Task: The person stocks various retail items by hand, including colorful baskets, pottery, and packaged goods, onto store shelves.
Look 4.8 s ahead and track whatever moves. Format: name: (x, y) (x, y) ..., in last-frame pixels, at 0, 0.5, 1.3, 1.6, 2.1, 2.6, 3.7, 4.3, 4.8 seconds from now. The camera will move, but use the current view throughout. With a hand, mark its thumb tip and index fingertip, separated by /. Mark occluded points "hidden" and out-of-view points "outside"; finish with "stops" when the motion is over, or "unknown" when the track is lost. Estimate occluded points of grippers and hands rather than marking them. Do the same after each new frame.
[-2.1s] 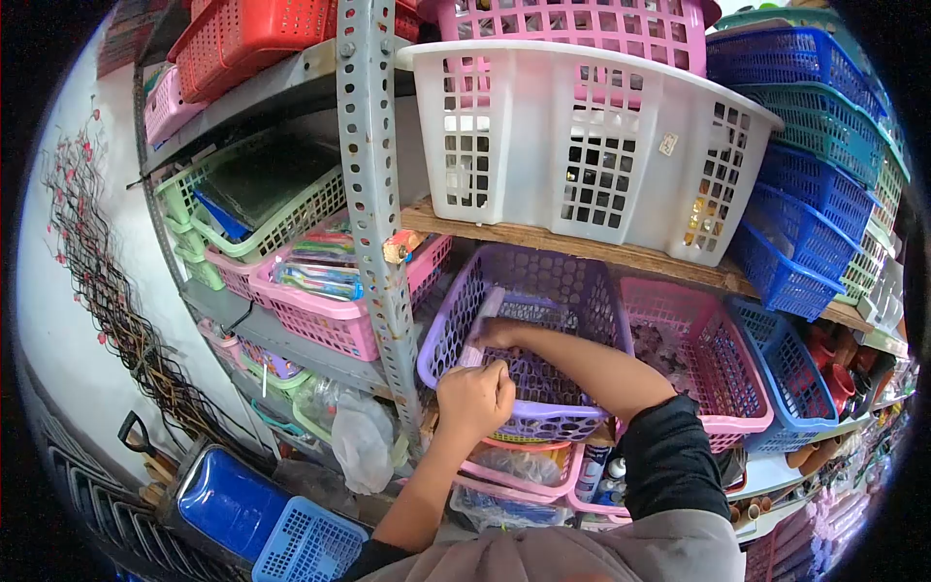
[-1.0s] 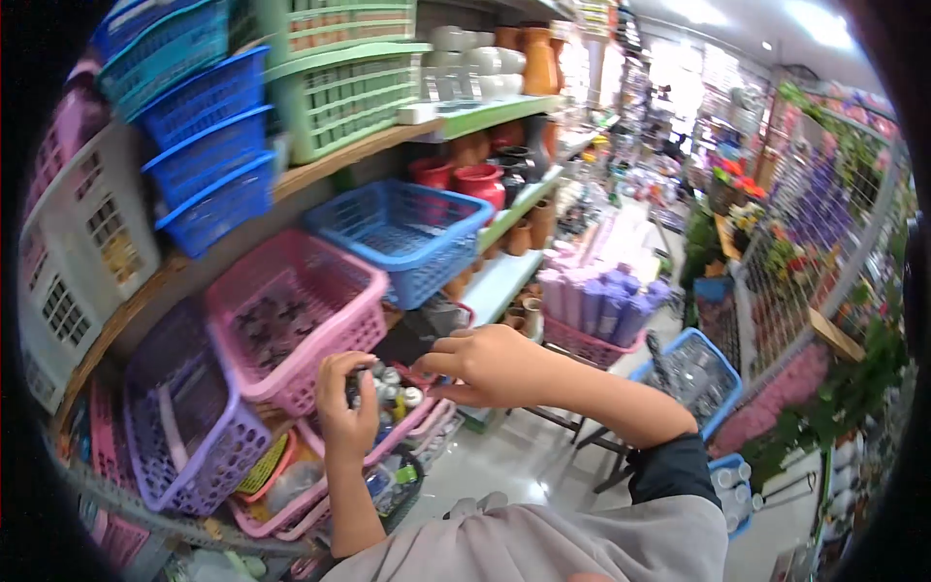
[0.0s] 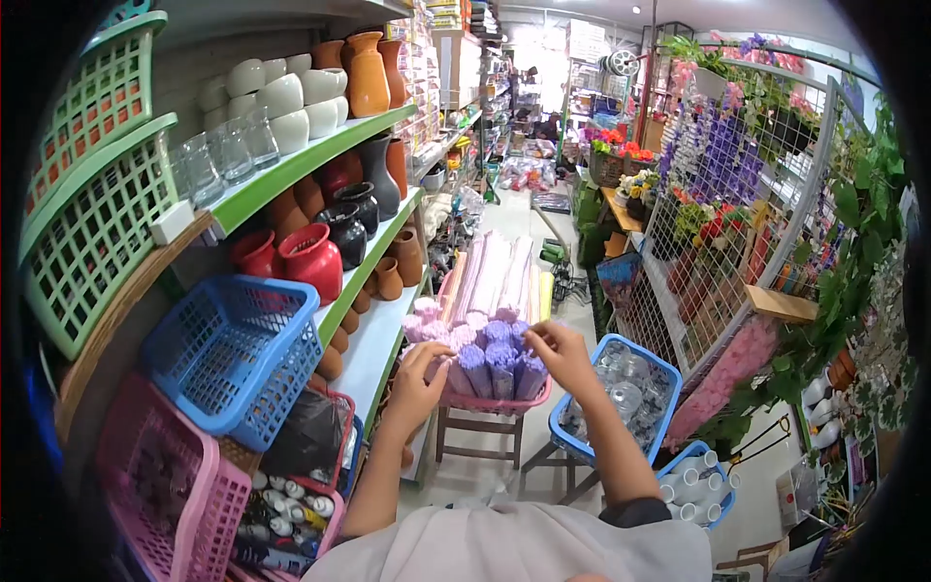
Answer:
pink wrapped bundle of sticks: (515, 276) (514, 266) (540, 246) (528, 285) (514, 367) (491, 427) (558, 448) (536, 451) (538, 446)
gray fluffy duster: (588, 408) (588, 408) (588, 408) (588, 408) (589, 408) (599, 396) (601, 412) (581, 455) (543, 498)
left hand: (443, 366)/(449, 355) (502, 309)/(490, 288) (491, 274)/(497, 273) (539, 311)/(554, 303) (517, 397)/(529, 384) (485, 459)/(497, 450) (535, 470)/(559, 478) (519, 472)/(549, 489) (519, 477)/(541, 489)
right hand: (528, 337)/(527, 335) (503, 284)/(525, 291) (539, 262)/(535, 273) (535, 348)/(538, 344) (613, 449)/(625, 442) (621, 449)/(633, 436) (633, 489)/(646, 477) (628, 509)/(641, 497) (625, 517)/(634, 501)

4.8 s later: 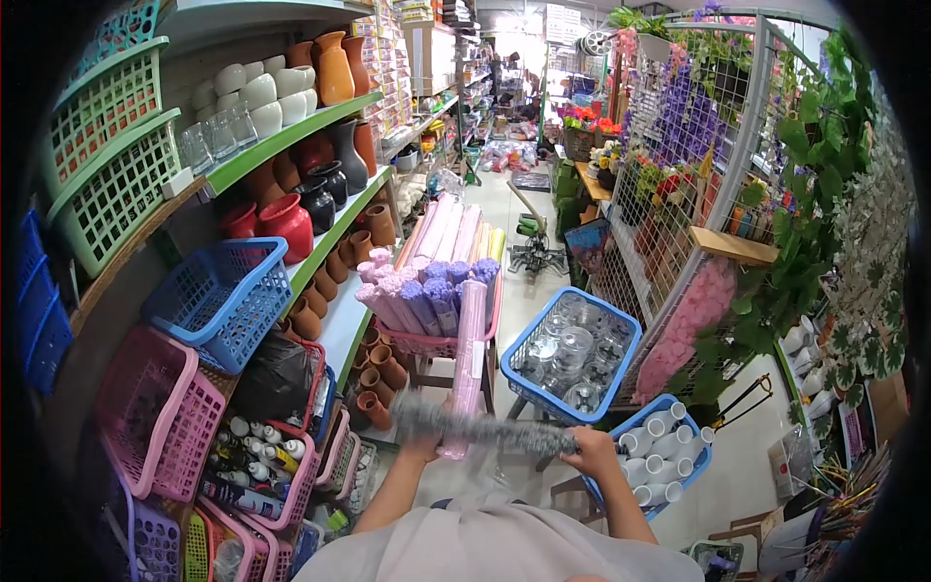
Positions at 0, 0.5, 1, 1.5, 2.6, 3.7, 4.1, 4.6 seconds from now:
pink wrapped bundle of sticks: (468, 367) (461, 378) (477, 355) (480, 371) (471, 380) (444, 380) (424, 387) (369, 394)
gray fluffy duster: (487, 431) (524, 355) (486, 435) (550, 354) (512, 361) (537, 345) (535, 346) (551, 367)
left hand: (449, 395)/(474, 412) (441, 391)/(467, 402) (450, 384)/(476, 406) (454, 386)/(483, 398) (445, 393)/(460, 392) (418, 399)/(427, 389) (401, 407)/(408, 394) (371, 442)/(355, 411)
right hand: (564, 448)/(572, 432) (566, 423)/(581, 412) (561, 447)/(575, 435) (577, 432)/(589, 421) (553, 429)/(566, 422) (559, 388)/(565, 369) (540, 391)/(542, 377) (390, 437)/(381, 422)

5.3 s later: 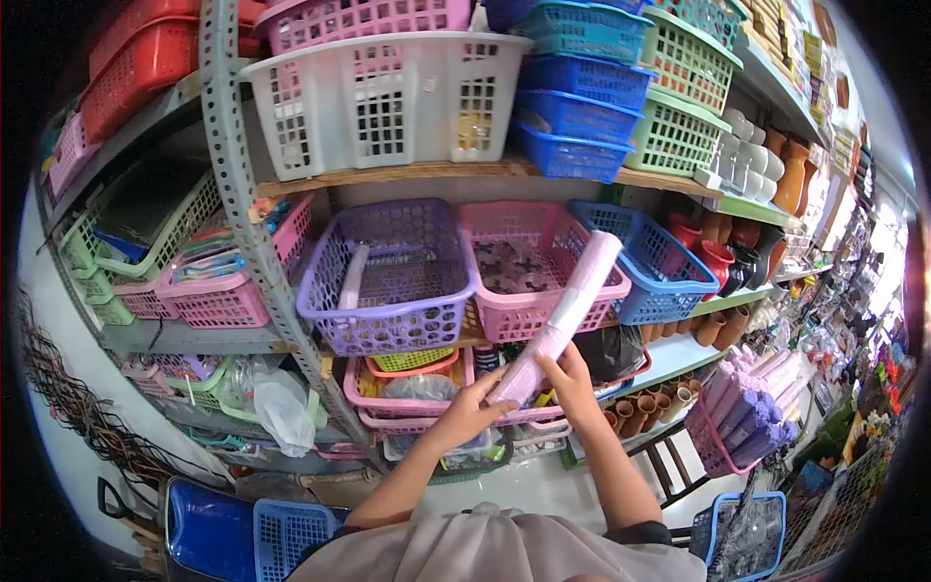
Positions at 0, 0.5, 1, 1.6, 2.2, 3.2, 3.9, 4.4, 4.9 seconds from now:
pink wrapped bundle of sticks: (560, 323) (415, 258) (371, 263) (359, 273) (359, 273) (399, 282) hidden hidden hidden
gray fluffy duster: (738, 533) (738, 533) (738, 533) (738, 533) (738, 533) (738, 533) (738, 533) (746, 512) (760, 503)
left hand: (517, 405)/(510, 366) (346, 318)/(342, 298) (350, 320)/(341, 311) (352, 320)/(344, 311) (351, 320)/(342, 311) (612, 412)/(618, 411) (728, 512)/(731, 512) (734, 490)/(736, 492) (759, 412)/(761, 414)
right hand: (538, 355)/(541, 340) (417, 248)/(414, 262) (354, 257)/(364, 266) (352, 302)/(378, 303) (365, 281)/(383, 271) (615, 435)/(628, 430) (723, 541)/(722, 544) (716, 555)/(727, 557) (726, 548)/(732, 552)

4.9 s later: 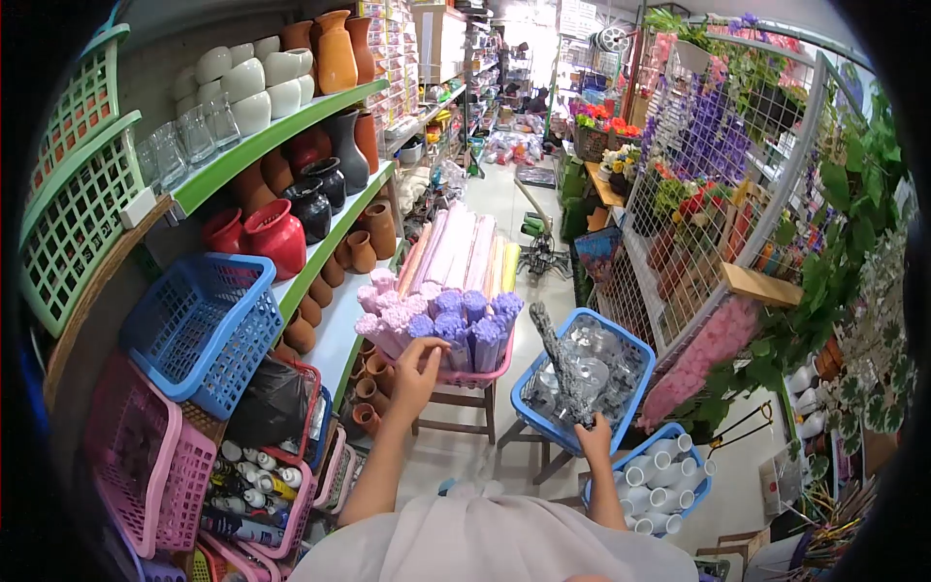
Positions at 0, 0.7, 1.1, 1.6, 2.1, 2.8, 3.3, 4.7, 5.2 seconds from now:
pink wrapped bundle of sticks: (433, 247) (434, 237) (445, 242) (461, 217) (481, 341) (448, 472) (433, 465) (478, 456) (482, 458)
gray fluffy duster: (561, 365) (555, 309) (567, 316) (587, 299) (518, 373) (487, 426) (466, 505) (512, 484) (520, 460)
left hand: (438, 351)/(444, 348) (459, 256)/(433, 244) (453, 253)/(433, 243) (443, 224)/(463, 237) (454, 349)/(484, 351) (423, 470)/(457, 475) (408, 469)/(441, 477) (456, 465)/(480, 464) (459, 464)/(483, 463)
right hand: (577, 426)/(590, 416) (562, 391)/(573, 388) (566, 397)/(575, 393) (579, 386)/(587, 382) (569, 453)/(579, 441) (557, 489)/(570, 474) (552, 509)/(561, 494) (585, 509)/(592, 492) (583, 508)/(591, 493)

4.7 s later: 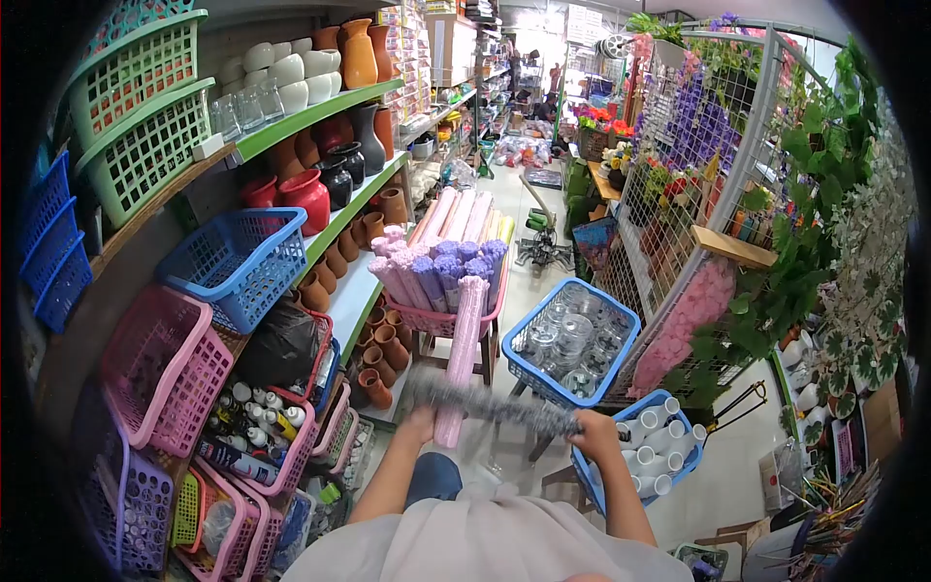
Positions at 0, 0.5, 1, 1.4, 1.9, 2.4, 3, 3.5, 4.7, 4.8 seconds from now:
pink wrapped bundle of sticks: (461, 359) (464, 360) (473, 361) (464, 364) (458, 361) (468, 366) (447, 345) (409, 346) (448, 359) (447, 356)
gray fluffy duster: (495, 406) (503, 383) (502, 412) (519, 376) (488, 406) (518, 369) (459, 430) (480, 332) (579, 353) (570, 350)
left hand: (443, 376)/(466, 381) (446, 374)/(468, 380) (452, 372)/(480, 384) (442, 369)/(469, 385) (438, 369)/(469, 388) (446, 375)/(467, 379) (423, 358)/(436, 346) (390, 350)/(402, 339) (427, 362)/(440, 352) (426, 359)/(438, 348)
right hand: (564, 438)/(571, 420) (562, 437)/(570, 424) (565, 444)/(574, 427) (560, 434)/(571, 422) (561, 435)/(569, 424) (566, 431)/(576, 417) (536, 446)/(539, 428) (506, 401)/(519, 394) (562, 412)/(572, 418) (562, 404)/(579, 406)

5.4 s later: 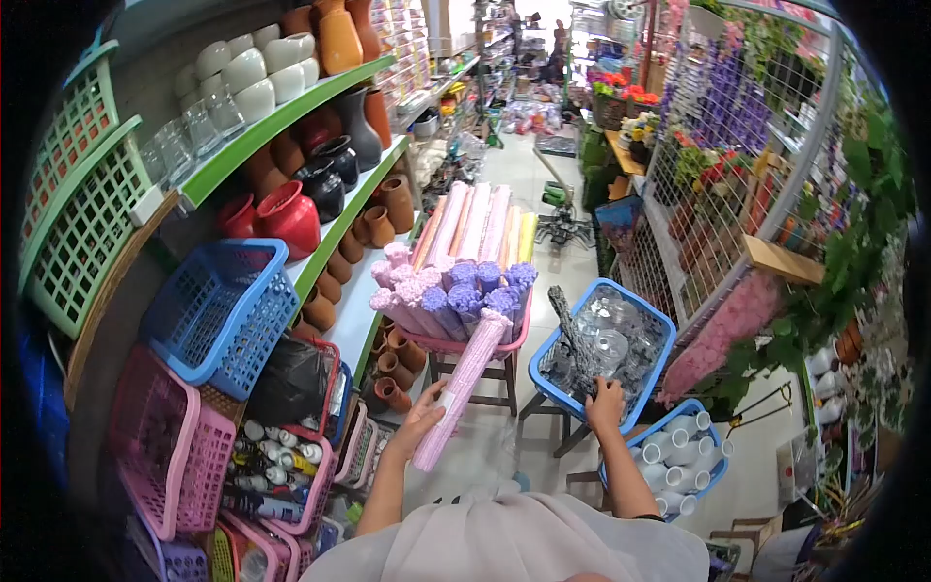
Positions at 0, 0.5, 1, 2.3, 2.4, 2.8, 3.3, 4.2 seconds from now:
pink wrapped bundle of sticks: (460, 388) (462, 412) (325, 501) (117, 542) (120, 541) (148, 538) (148, 555) (149, 553)
left hand: (443, 409)/(445, 383) (452, 443)/(446, 405) (359, 532)/(320, 487) unknown
right hand: (590, 399)/(598, 380) (497, 401)/(488, 391) (352, 507)/(338, 478) unknown

